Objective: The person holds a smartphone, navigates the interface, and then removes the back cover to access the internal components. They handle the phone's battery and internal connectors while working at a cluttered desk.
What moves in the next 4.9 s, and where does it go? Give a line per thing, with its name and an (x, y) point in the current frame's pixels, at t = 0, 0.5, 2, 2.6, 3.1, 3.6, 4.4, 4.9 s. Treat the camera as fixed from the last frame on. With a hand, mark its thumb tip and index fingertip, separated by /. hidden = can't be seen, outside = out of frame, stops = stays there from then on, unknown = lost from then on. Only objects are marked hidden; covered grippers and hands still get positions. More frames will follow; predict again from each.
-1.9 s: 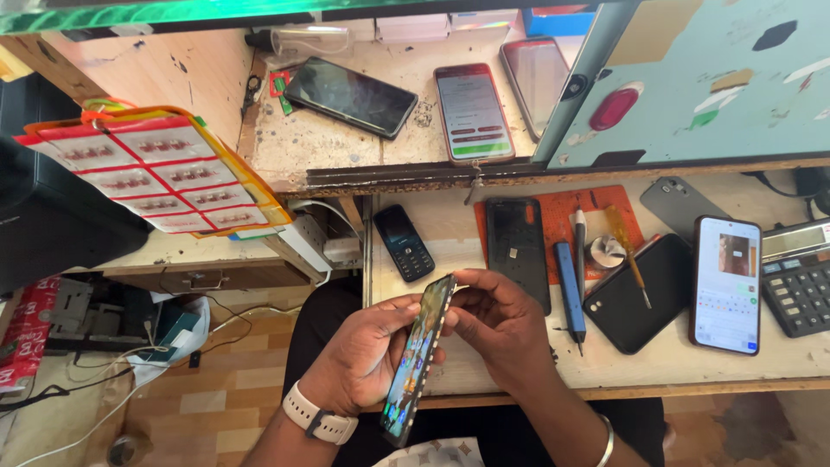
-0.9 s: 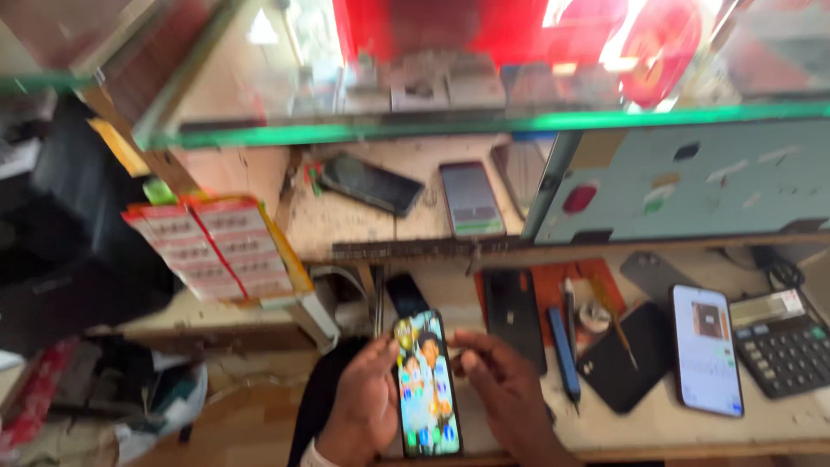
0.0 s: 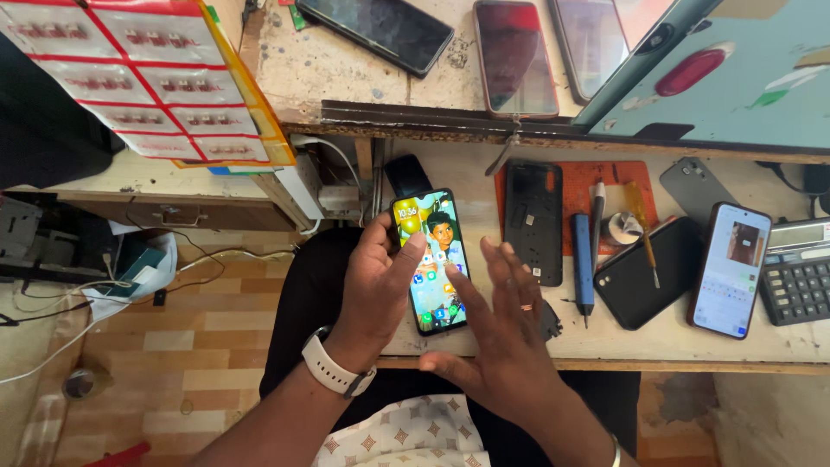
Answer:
left hand: (419, 238)/(425, 223) (393, 224)/(428, 222) (389, 220)/(411, 225) (388, 222)/(413, 220) (388, 226)/(411, 222) (391, 223)/(417, 216) (392, 223)/(413, 216) (401, 220)/(420, 216)
right hand: (421, 368)/(450, 268) (415, 323)/(450, 239) (691, 281)/(764, 242) (715, 277)/(777, 266) (699, 320)/(765, 312) (702, 324)/(755, 318) (682, 321)/(772, 285) (691, 329)/(749, 335)

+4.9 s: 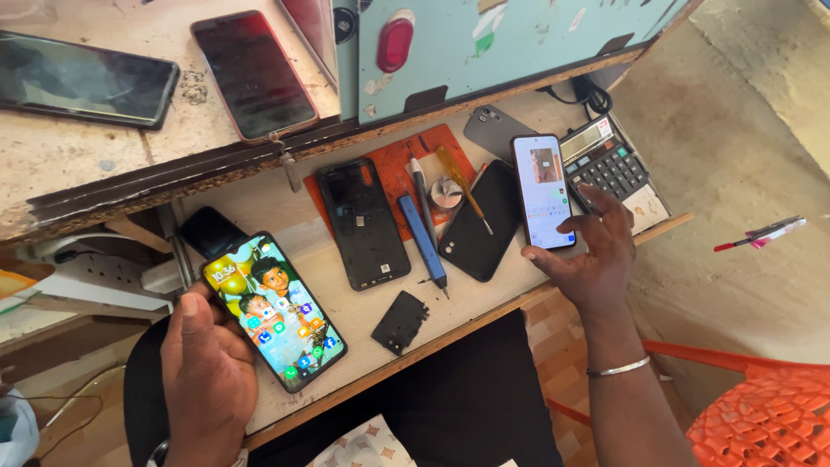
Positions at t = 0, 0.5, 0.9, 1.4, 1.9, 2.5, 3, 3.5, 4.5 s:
black smartphone with exposed battery: (274, 311) (278, 314) (243, 329) (265, 321) (266, 318) (264, 323) (267, 320) (265, 321) (256, 327)
left hand: (178, 303)/(227, 274) (190, 317)/(236, 289) (139, 333)/(215, 275) (157, 320)/(230, 273) (159, 321)/(231, 274) (153, 321)/(228, 275) (158, 322)/(231, 275) (160, 320)/(229, 276) (148, 328)/(222, 276)
right hand: (520, 252)/(564, 232) (492, 262)/(532, 215) (246, 411)/(241, 290) (274, 359)/(296, 254) (257, 398)/(294, 320) (273, 401)/(287, 332) (276, 422)/(275, 350) (276, 436)/(273, 360) (311, 368)/(296, 357)

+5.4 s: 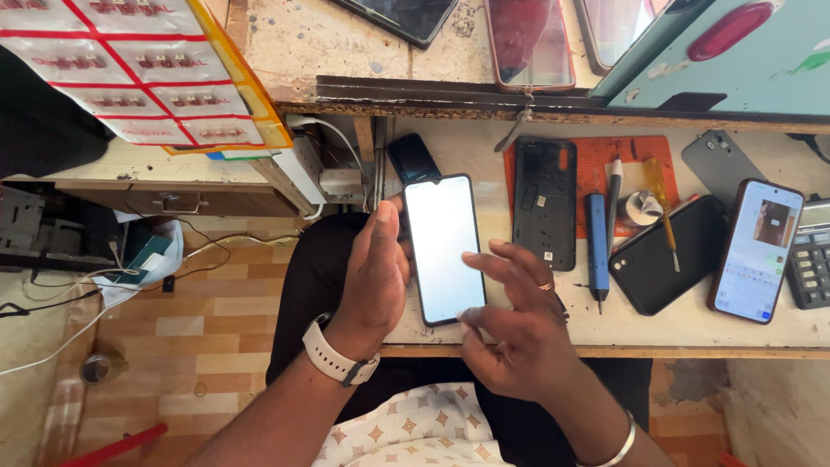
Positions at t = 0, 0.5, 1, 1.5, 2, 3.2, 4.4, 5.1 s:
right hand: (470, 329)/(464, 322) (446, 287)/(463, 230) (451, 304)/(481, 277) (423, 309)/(461, 217) (414, 321)/(458, 231) (422, 308)/(461, 245) (435, 335)/(479, 261) (430, 337)/(475, 257)

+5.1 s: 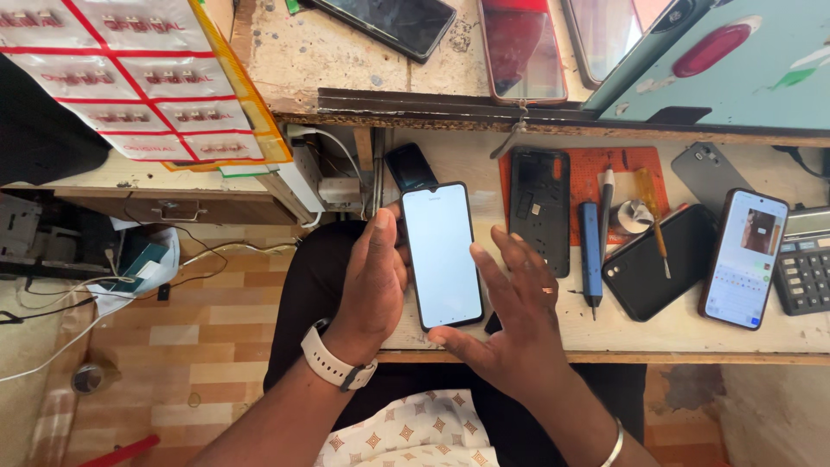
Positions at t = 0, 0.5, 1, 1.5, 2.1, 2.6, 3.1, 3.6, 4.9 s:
black smartphone with exposed battery: (442, 257) (441, 255) (424, 314) (441, 330) stops
small phone circuit board: hidden hidden (434, 243) (459, 264) stops
left hand: (377, 215)/(425, 204) (417, 228)/(411, 195) (423, 248)/(477, 246) (431, 247)/(486, 275) (429, 251)/(490, 269) (436, 254)/(484, 284) (430, 254)/(487, 268) (438, 259)/(490, 293) (432, 254)/(487, 275)
right hand: (430, 342)/(472, 263) (441, 330)/(494, 246) (472, 334)/(502, 271) (467, 307)/(473, 291) (468, 305)/(469, 289) (465, 306)/(476, 290) (459, 309)/(461, 291) (473, 306)/(481, 290) (466, 300)/(478, 271)

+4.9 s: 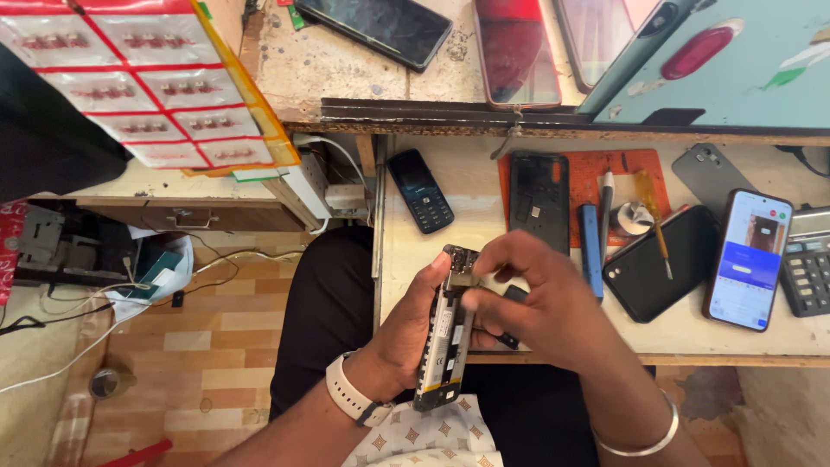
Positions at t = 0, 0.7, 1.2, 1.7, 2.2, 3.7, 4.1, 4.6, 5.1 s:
black smartphone with exposed battery: (446, 330) (447, 331) (445, 331) (440, 336) (442, 330) (420, 284) (455, 260) (466, 272) (475, 269)
small phone circuit board: (460, 266) (467, 265) (467, 264) (453, 267) (461, 270) (496, 241) stops
left hand: (435, 255)/(488, 276) (436, 257)/(491, 273) (437, 255)/(490, 281) (437, 260)/(487, 277) (439, 254)/(489, 278) (453, 223)/(470, 244) (489, 280)/(454, 221) (497, 298)/(465, 221) (506, 295)/(483, 226)
right hand: (467, 298)/(478, 270) (464, 285)/(465, 252) (467, 270)/(467, 247) (469, 255)/(473, 247) (480, 263)/(486, 250) (721, 271)/(821, 247) (684, 322)/(770, 311) (686, 312)/(770, 314) (688, 308)/(791, 286)

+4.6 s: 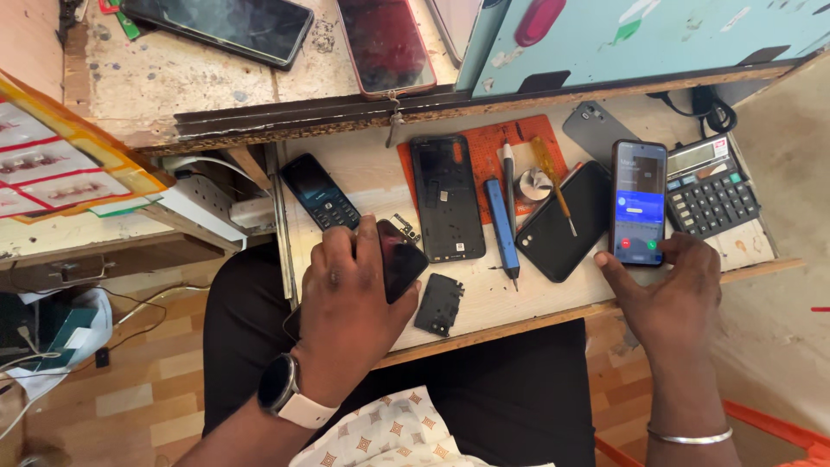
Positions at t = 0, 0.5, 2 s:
black smartphone with exposed battery: (385, 269) (390, 265) (350, 296)
left hand: (415, 290)/(365, 219) (420, 287)/(380, 222) (262, 265)/(238, 254)
right hand: (598, 262)/(668, 248) (600, 258)/(681, 219) unknown

